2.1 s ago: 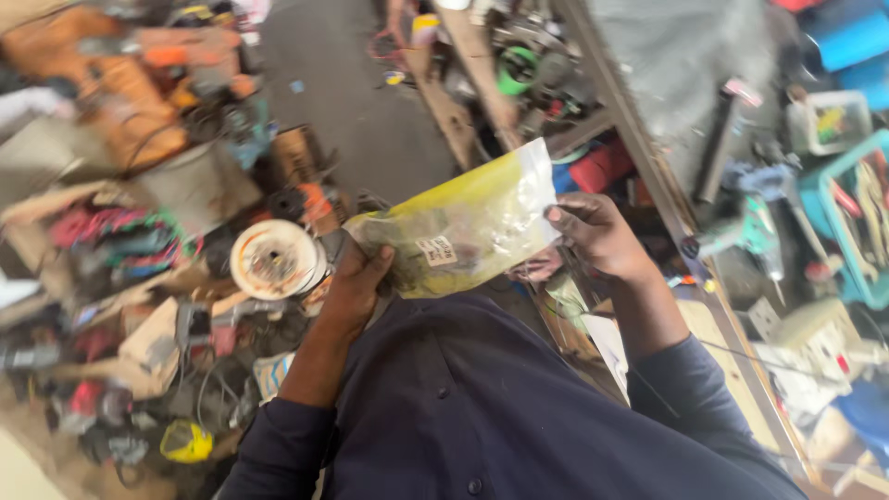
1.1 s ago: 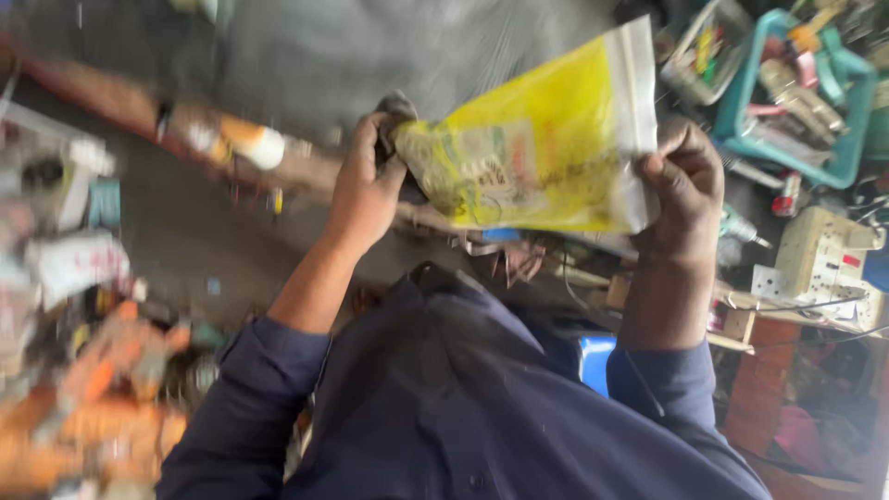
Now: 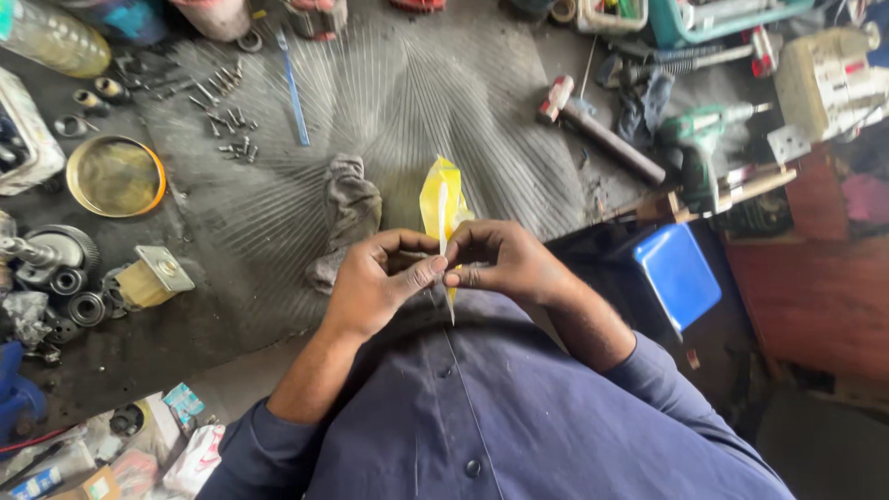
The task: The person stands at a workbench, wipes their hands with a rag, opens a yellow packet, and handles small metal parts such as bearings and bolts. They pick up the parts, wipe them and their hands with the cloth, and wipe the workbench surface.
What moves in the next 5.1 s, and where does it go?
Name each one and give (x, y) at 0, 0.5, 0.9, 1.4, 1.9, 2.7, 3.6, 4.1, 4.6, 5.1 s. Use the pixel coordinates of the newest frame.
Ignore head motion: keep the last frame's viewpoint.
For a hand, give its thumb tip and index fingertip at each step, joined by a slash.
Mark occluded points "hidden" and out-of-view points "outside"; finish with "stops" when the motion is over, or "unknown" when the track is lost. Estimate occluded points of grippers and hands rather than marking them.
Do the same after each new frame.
yellow plastic packet: (443, 211) (435, 223) (435, 220) (445, 229) (459, 244) (498, 260) (434, 173) (471, 138) (484, 158) (467, 177)
grey rag: (349, 211) (349, 211) (349, 211) (349, 211) (349, 211) (349, 211) (347, 193) (347, 195) (347, 196) (356, 197)
left hand: (438, 263)/(438, 250) (419, 265)/(425, 257) (422, 261)/(415, 256) (402, 252)/(383, 255) (430, 252)/(414, 199) (461, 247)/(472, 227) (364, 213)/(360, 194) (362, 237)/(357, 219) (355, 241)/(350, 225) (437, 210)/(418, 159)
right hand: (449, 281)/(447, 264) (435, 277)/(438, 267) (427, 273)/(442, 268) (487, 243)/(501, 248) (494, 272)/(504, 273) (526, 203)/(456, 213) (468, 150)/(476, 135) (524, 125)/(537, 99) (533, 162)/(543, 122) (485, 209)/(505, 138)

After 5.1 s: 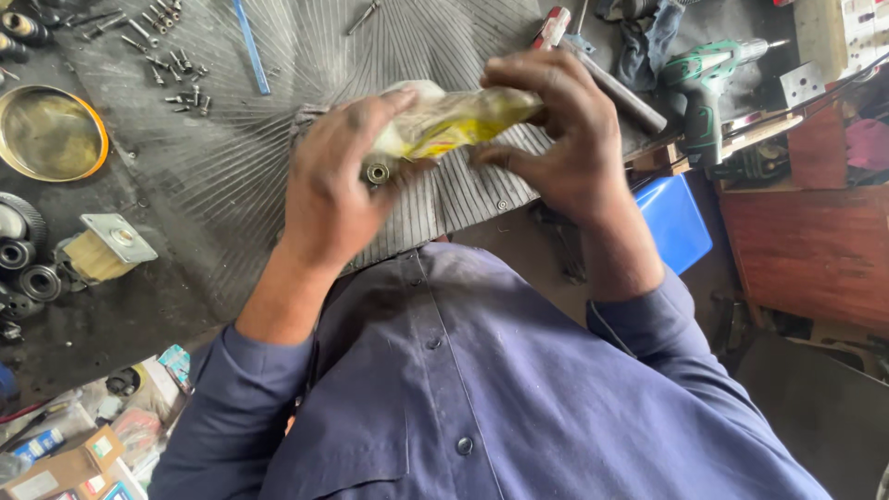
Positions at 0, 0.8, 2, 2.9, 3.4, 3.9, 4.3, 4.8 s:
yellow plastic packet: hidden (491, 60) outside outside stops
grey rag: (306, 125) (306, 125) (306, 125) (316, 163) (282, 227) (307, 285) (311, 262) (252, 211)
small dark screw: (432, 157) (432, 157) (432, 157) (429, 159) hidden hidden hidden (420, 180)
left hand: (420, 162)/(395, 101) (385, 59)/(376, 53) (322, 102)/(321, 94) (322, 216)/(309, 203) (298, 258)/(292, 232) (312, 259)/(304, 268) (293, 220)/(288, 233) (376, 136)/(374, 123)
right hand: (474, 159)/(496, 74) (480, 49)/(472, 51) outside (433, 171)/(435, 153) (330, 257)/(323, 242) (333, 271)/(319, 256) (338, 241)/(340, 229) (427, 190)/(431, 182)

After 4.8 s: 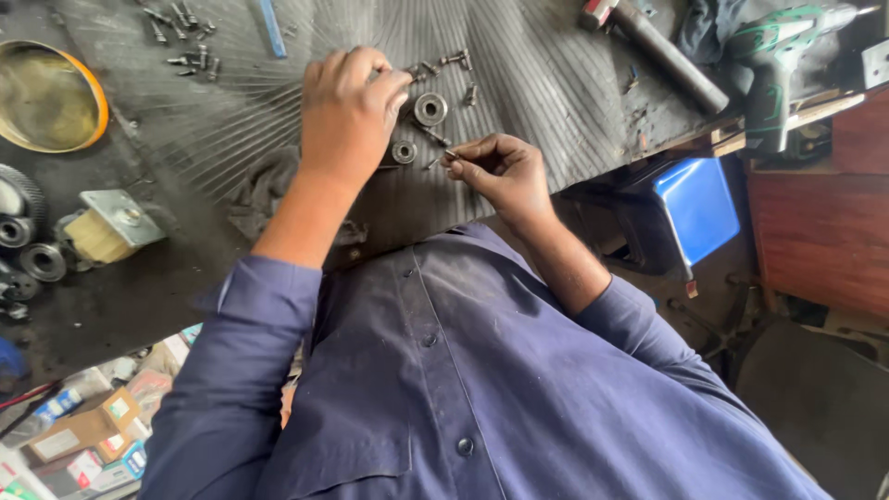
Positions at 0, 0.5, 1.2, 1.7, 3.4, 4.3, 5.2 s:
grey rag: (264, 194) (264, 194) (264, 194) (340, 205) (246, 232) (291, 186) (311, 246)
small dark screw: (451, 154) (453, 143) (407, 172) hidden hidden hidden hidden
left hand: (403, 101)/(403, 86) (421, 80)/(415, 73) (351, 206)/(337, 179) (342, 215)/(337, 187) (237, 208)/(237, 205) (247, 191)/(281, 161) (322, 218)/(330, 233)
right hand: (457, 165)/(462, 156) (464, 151)/(469, 140) (421, 176)/(416, 175) (359, 195)/(370, 204) (245, 84)/(230, 69) (461, 102)/(454, 87) (343, 212)/(335, 199)

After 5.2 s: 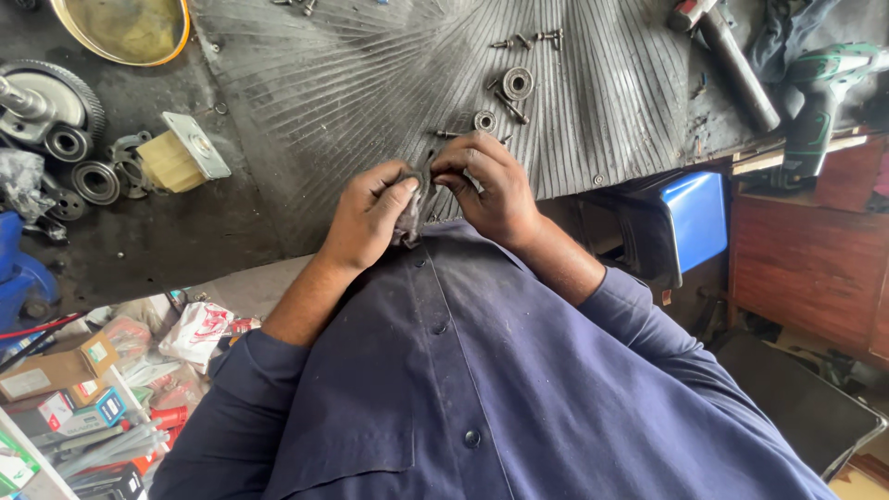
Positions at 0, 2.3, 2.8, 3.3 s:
grey rag: (410, 208) (362, 187) (412, 184) (498, 186)
small dark screw: (558, 37) hidden (499, 142) hidden
left hand: (415, 183)/(416, 199) (354, 141)/(385, 151) (410, 139)/(389, 137) (485, 185)/(475, 158)

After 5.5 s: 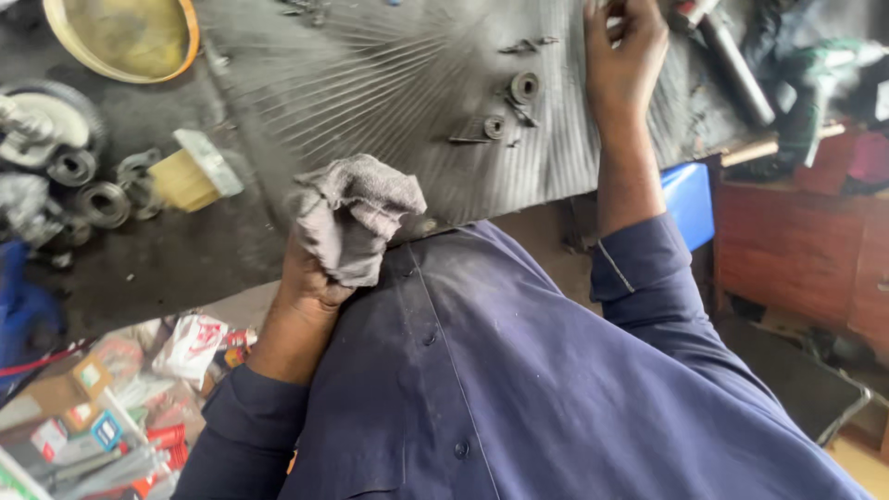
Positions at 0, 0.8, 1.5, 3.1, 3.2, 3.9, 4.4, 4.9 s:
grey rag: (354, 215) (423, 162) (435, 210) (350, 216) (353, 196) (388, 127) (439, 171) (466, 173)
small dark screw: (547, 40) (462, 140) (438, 151) hidden hidden hidden hidden hidden
small dark screw: (528, 46) (528, 46) (528, 46) (528, 46) (528, 46) (528, 46) (533, 90) hidden
left hand: (321, 189)/(367, 182) (400, 147)/(417, 140) (433, 170)/(433, 185) (342, 186)/(357, 174) (343, 172)/(357, 164) (344, 111)/(347, 114) (442, 157)/(437, 135) (489, 164)/(490, 151)
right hand: outside (480, 159)/(480, 134) (447, 175)/(449, 163) unknown

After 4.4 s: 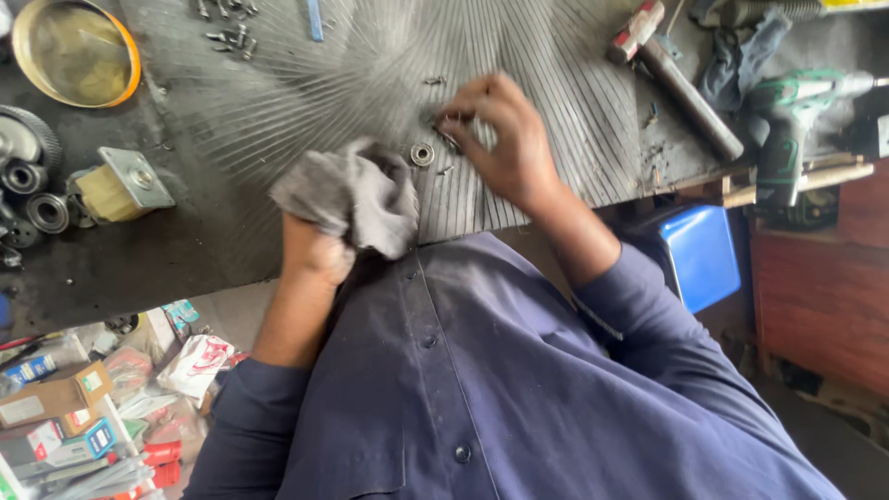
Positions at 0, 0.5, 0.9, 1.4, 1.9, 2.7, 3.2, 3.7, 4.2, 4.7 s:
grey rag: (350, 197) (366, 198) (296, 196) (289, 222) (239, 228) (350, 182) (353, 206) (332, 205) (314, 211) (288, 202)
small dark screw: (433, 81) (433, 81) (433, 81) (433, 81) (433, 81) (406, 143) (393, 174) hidden hidden hidden
left hand: (349, 183)/(350, 162) (392, 190)/(391, 178) (305, 175)/(294, 160) (219, 203)/(265, 207) (183, 211)/(231, 192) (360, 178)/(353, 167) (387, 192)/(384, 183) (324, 167)/(346, 179) (345, 220)/(327, 204) (272, 184)/(286, 176)
right hand: (445, 130)/(444, 112) (419, 194)/(409, 179) (348, 161)/(355, 158) unknown

